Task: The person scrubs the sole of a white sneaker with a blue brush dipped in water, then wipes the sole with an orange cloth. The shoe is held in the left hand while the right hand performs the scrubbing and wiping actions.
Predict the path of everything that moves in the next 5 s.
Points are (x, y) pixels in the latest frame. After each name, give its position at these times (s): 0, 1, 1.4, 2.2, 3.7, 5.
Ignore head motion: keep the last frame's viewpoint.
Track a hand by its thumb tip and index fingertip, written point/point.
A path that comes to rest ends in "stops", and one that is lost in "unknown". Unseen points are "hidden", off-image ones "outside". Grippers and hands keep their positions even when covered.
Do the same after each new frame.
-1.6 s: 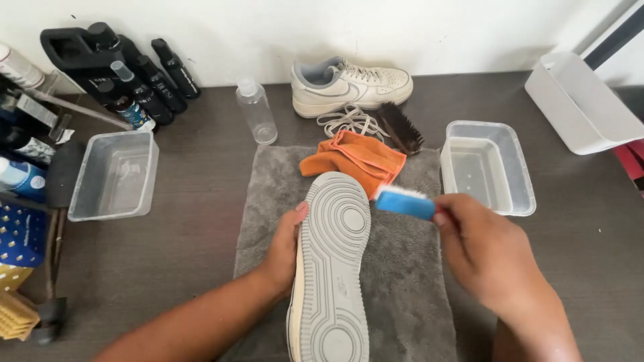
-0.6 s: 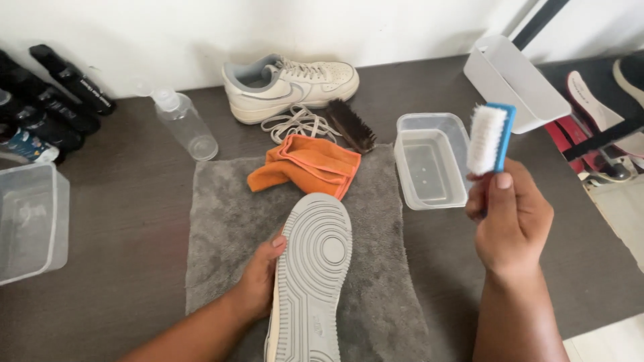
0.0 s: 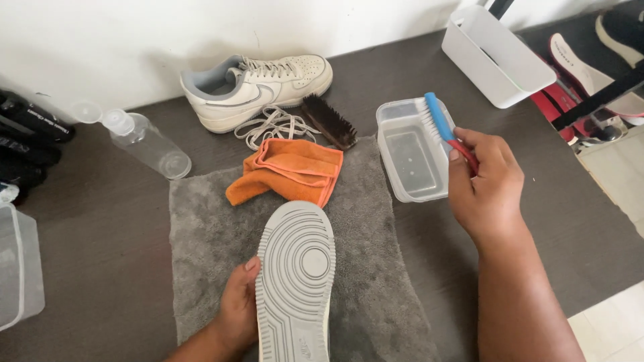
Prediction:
blue scrub brush with red handle: (449, 137) (424, 150) (421, 154) (418, 158) stops
left hand: (256, 261)/(265, 287) (261, 260)/(292, 255) (264, 260)/(295, 253) (267, 259)/(298, 253) (268, 259)/(301, 252) (270, 258)/(304, 244)
right hand: (460, 154)/(461, 134) (435, 162)/(432, 151) (431, 166)/(428, 154) (426, 169)/(423, 162) (423, 170)/(422, 165) (423, 170)/(420, 167)

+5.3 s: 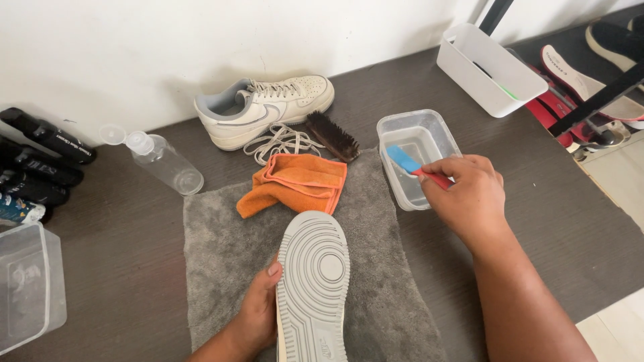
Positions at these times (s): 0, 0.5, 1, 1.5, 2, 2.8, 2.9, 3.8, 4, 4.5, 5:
blue scrub brush with red handle: (417, 170) (417, 170) (420, 167) (434, 150) (439, 138) (460, 134) (461, 135) (460, 137) stops
right hand: (425, 179)/(421, 175) (425, 179)/(421, 176) (430, 176)/(426, 172) (448, 162)/(442, 153) (459, 157)/(452, 137) (471, 157)/(477, 133) (471, 158)/(479, 134) (468, 160)/(478, 137) stops

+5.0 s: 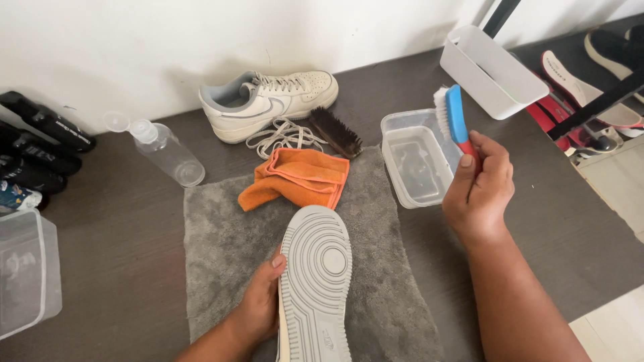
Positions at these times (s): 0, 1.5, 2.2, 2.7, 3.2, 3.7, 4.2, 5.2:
right hand: (468, 158)/(479, 137) (470, 155)/(476, 131) (470, 155)/(500, 122) (467, 157)/(470, 133) (470, 158)/(493, 127) (476, 158)/(476, 134) (466, 158)/(464, 136) (466, 157)/(461, 137)

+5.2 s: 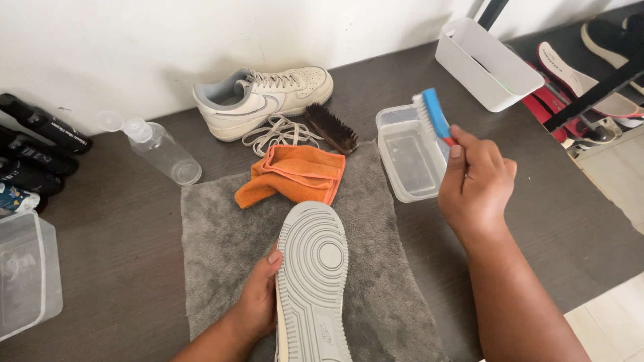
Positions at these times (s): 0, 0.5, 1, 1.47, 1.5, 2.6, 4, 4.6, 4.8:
blue scrub brush with red handle: (443, 134) (453, 130) (450, 132) (455, 133) (455, 133) (445, 140) (444, 141) (458, 134) (441, 144)
right hand: (459, 149)/(455, 130) (463, 148)/(478, 121) (464, 149)/(466, 127) (462, 145)/(490, 114) (463, 145)/(493, 113) (457, 150)/(454, 134) (456, 151)/(454, 138) (471, 145)/(470, 131) (451, 151)/(451, 138)

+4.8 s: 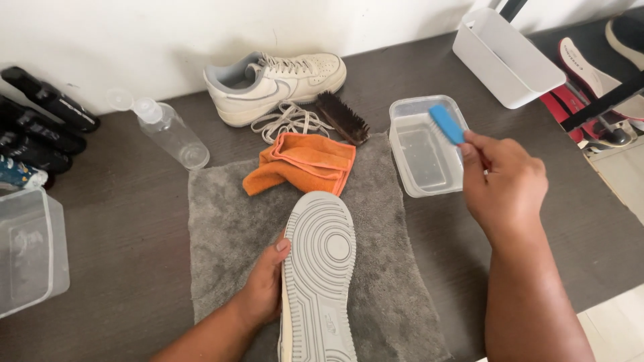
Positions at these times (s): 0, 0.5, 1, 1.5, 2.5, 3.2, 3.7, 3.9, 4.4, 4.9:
blue scrub brush with red handle: (458, 139) (456, 137) (455, 139) (456, 139) (462, 134) (461, 139) (473, 133) (466, 139) (468, 135) (475, 131)
left hand: (287, 241)/(319, 222) (285, 242)/(316, 221) (286, 241)/(316, 220) (286, 242)/(315, 218) (285, 239)/(318, 229) (285, 240)/(316, 221) (286, 241)/(317, 227) (284, 240)/(318, 229) (283, 241)/(318, 238) (284, 241)/(317, 238)
right hand: (468, 146)/(469, 133) (467, 146)/(466, 134) (467, 148)/(466, 134) (468, 148)/(466, 135) (472, 144)/(473, 130) (472, 147)/(474, 134) (483, 144)/(486, 131) (478, 148)/(477, 136) (481, 145)/(481, 132) (486, 143)/(487, 129)

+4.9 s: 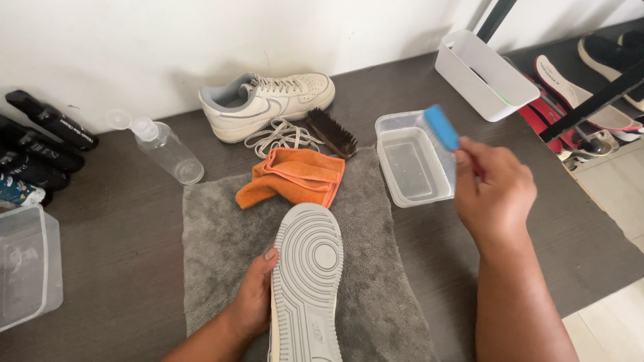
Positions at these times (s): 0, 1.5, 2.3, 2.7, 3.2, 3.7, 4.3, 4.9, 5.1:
white sneaker with grey sole: (304, 306) (302, 305) (300, 322) (312, 340) (307, 340) (306, 342) (309, 341) (307, 337) (302, 339)
blue scrub brush with red handle: (453, 144) (475, 141) (432, 168) (392, 241) (340, 285) (325, 307) (343, 257) (334, 279) (318, 331)
left hand: (274, 251)/(306, 247) (272, 249)/(304, 245) (281, 247)/(299, 257) (300, 268)/(325, 251) (302, 269)/(321, 237) (303, 272)/(323, 240) (302, 273)/(323, 242) stops
right hand: (463, 155)/(463, 141) (488, 153)/(489, 139) (445, 182)/(453, 155) (397, 236)/(397, 237) (328, 262)/(345, 264) (320, 270)/(325, 281) (340, 226)/(352, 237) (331, 249)/(340, 262) (312, 304)/(319, 303)

